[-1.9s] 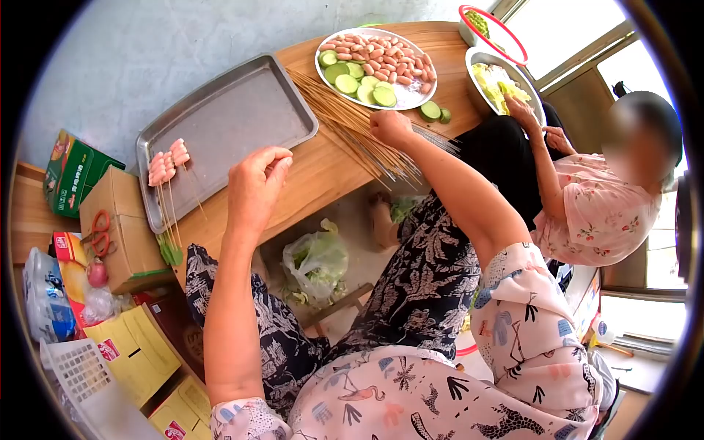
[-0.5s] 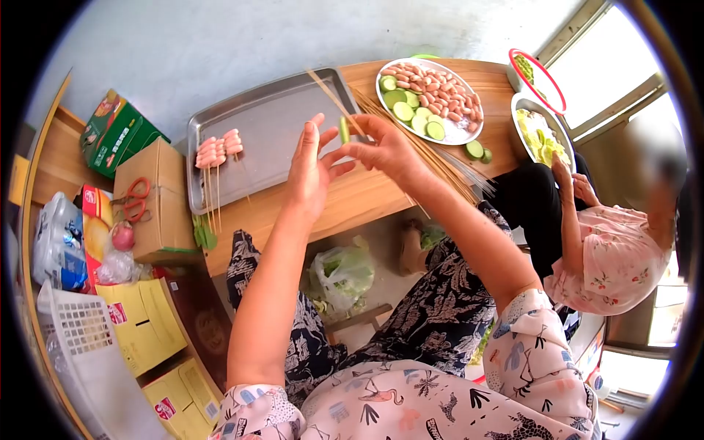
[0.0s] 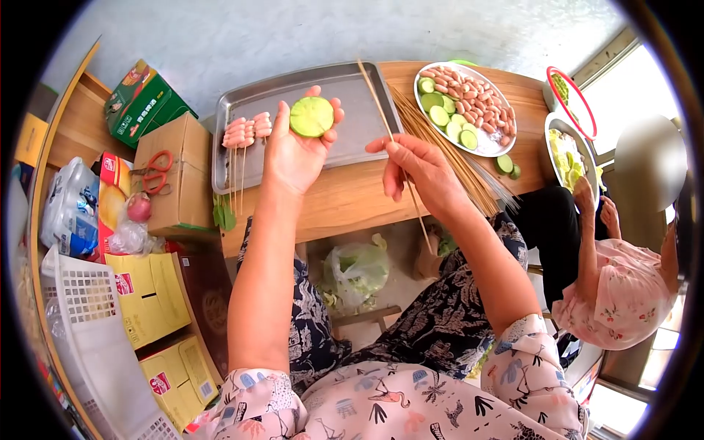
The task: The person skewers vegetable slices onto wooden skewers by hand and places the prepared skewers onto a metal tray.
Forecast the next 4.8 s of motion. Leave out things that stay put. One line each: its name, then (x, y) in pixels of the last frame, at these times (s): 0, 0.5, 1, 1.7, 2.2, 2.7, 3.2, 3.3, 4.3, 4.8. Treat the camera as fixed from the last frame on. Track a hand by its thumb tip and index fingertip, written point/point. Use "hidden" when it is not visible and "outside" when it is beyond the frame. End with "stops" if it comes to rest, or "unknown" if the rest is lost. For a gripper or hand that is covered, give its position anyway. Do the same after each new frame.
round green zucchini slice: (311, 117) (285, 121) (288, 123) (287, 118) (291, 118) (307, 122) (298, 120) (297, 120) (315, 125) (315, 128)
wooden skewer: (396, 154) (374, 211) (402, 174) (380, 199) (383, 198) (385, 196) (384, 201) (383, 202) hidden hidden
left hand: (282, 102)/(319, 89) (261, 107)/(297, 97) (265, 107)/(301, 98) (263, 101)/(299, 89) (269, 98)/(305, 89) (287, 100)/(323, 92) (278, 97)/(314, 89) (275, 99)/(310, 89) (301, 101)/(334, 98) (300, 104)/(333, 100)
right hand: (395, 140)/(376, 150) (366, 207)/(347, 214) (395, 165)/(375, 171) (375, 196)/(357, 205) (375, 194)/(357, 203) (374, 189)/(355, 198) (374, 196)/(356, 206) (373, 196)/(354, 207) (426, 148)/(425, 148) (425, 156)/(427, 156)

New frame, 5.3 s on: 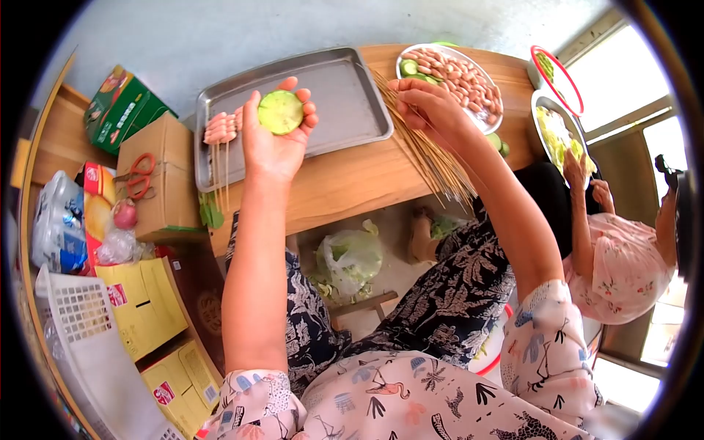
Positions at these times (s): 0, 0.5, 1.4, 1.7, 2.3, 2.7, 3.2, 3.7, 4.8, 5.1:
round green zucchini slice: (279, 112) (274, 111) (291, 109) (290, 110) (296, 115) (306, 112) (304, 119) (273, 115) (283, 115) (284, 116)
thin metal skewer: hidden (397, 200) (392, 192) (388, 197) (374, 192) (372, 189) (368, 190) (378, 199) stops
left hand: (261, 93)/(295, 81) (251, 98)/(286, 82) (268, 88)/(305, 77) (269, 90)/(303, 78) (273, 97)/(304, 89) (277, 98)/(319, 85) (282, 106)/(324, 95) (257, 106)/(284, 93) (258, 109)/(295, 95) (268, 105)/(298, 97)
right hand: (403, 92)/(390, 90) (345, 154)/(331, 161) (343, 149)/(329, 155) (342, 148)/(329, 154) (337, 154)/(326, 154) (337, 147)/(326, 138) (335, 154)/(324, 140) (335, 158)/(320, 152) stops

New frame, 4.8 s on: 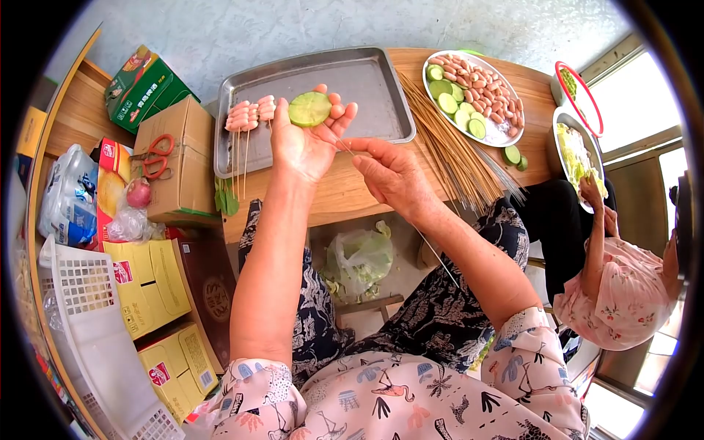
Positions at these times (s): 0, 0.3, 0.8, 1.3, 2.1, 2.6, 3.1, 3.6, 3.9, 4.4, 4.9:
thin metal skewer: (393, 200) (393, 200) (390, 203) (391, 205) (378, 207) (384, 208) (369, 198) (375, 200) (372, 202) (371, 200) (360, 194)
left hand: (285, 100)/(323, 90) (295, 97)/(325, 92) (296, 96)/(327, 92) (295, 96)/(325, 93) (286, 101)/(329, 93) (295, 99)/(331, 94) (282, 99)/(325, 91) (279, 102)/(320, 94) (278, 103)/(318, 97) (286, 110)/(332, 103) (283, 105)/(319, 103)
right hand: (356, 159)/(342, 151) (356, 156)/(342, 148) (353, 159)/(340, 151) (353, 159)/(338, 152) (343, 156)/(329, 151) (347, 149)/(331, 151) (341, 144)/(324, 153) (342, 155)/(330, 159) (340, 156)/(328, 163) (339, 148)/(327, 157) (335, 156)/(323, 163)

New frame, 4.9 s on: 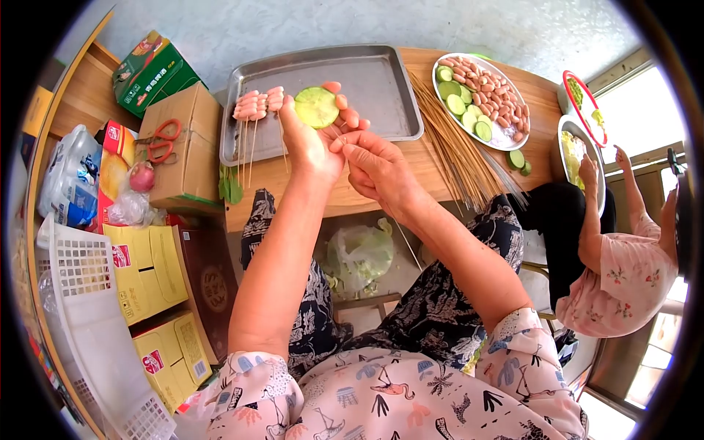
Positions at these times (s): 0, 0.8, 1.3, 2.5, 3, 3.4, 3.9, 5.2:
round green zucchini slice: (316, 107) (300, 97) (300, 99) (281, 112) (239, 107) (271, 103) (276, 102) (296, 101)
thin metal skewer: (372, 184) (363, 170) (358, 168) (347, 175) (388, 192) (382, 199) (378, 194) (377, 192)
left hand: (300, 92)/(335, 92) (277, 86)/(322, 75) (280, 86)/(320, 80) (271, 98)/(287, 92) (215, 108)/(242, 85) (256, 93)/(275, 85) (259, 91)/(281, 83) (264, 89)/(308, 81)
right hand: (349, 145)/(337, 152) (350, 154)/(335, 160) (349, 154)/(335, 162) (344, 167)/(333, 180) (383, 183)/(372, 197) (371, 187)/(352, 192) (368, 183)/(348, 188) (365, 177)/(347, 184)

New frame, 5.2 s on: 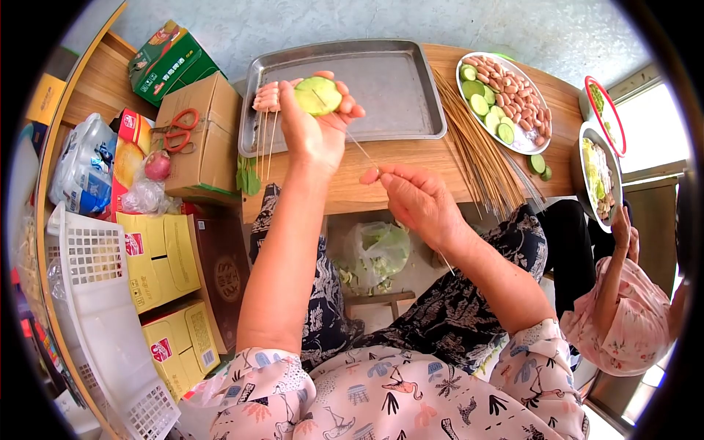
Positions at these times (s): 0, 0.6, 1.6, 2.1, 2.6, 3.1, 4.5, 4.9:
round green zucchini slice: (317, 96) (294, 89) (285, 91) (285, 90) (293, 87) (288, 90) (287, 91) (307, 97)
left hand: (284, 81)/(329, 75) (259, 80)/(309, 64) (256, 86)/(302, 63) (254, 85)/(303, 63) (258, 76)/(315, 58) (265, 84)/(307, 63) (263, 84)/(308, 70) (283, 83)/(327, 74)

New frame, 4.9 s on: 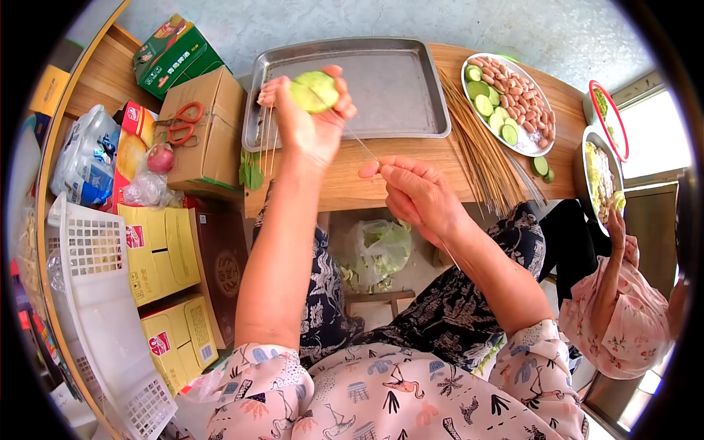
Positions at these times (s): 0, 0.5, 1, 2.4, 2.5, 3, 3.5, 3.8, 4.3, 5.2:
round green zucchini slice: (313, 91) (288, 86) (284, 88) (307, 88) (308, 90) (316, 94) (329, 104) (343, 95) (314, 93) (353, 89)
thin metal skewer: (396, 184) (390, 191) (386, 191) (388, 185) (386, 184) (380, 178) (375, 169) (377, 147) (355, 147) (373, 135)
left hand: (290, 77)/(334, 70) (260, 78)/(312, 59) (255, 86)/(300, 62) (284, 79)/(327, 64) (284, 79)/(325, 66) (303, 80)/(333, 73) (311, 85)/(337, 87) (315, 76)/(367, 70) (288, 79)/(341, 66) (334, 68)/(368, 66)
right hand: (386, 170)/(367, 180) (380, 175)/(360, 183) (377, 179)/(357, 189) (376, 168)/(357, 176) (374, 167)/(355, 175) (366, 156)/(349, 162) (364, 153)/(357, 159) (376, 150)/(369, 154) (411, 147)/(410, 148) (484, 102)/(492, 95)

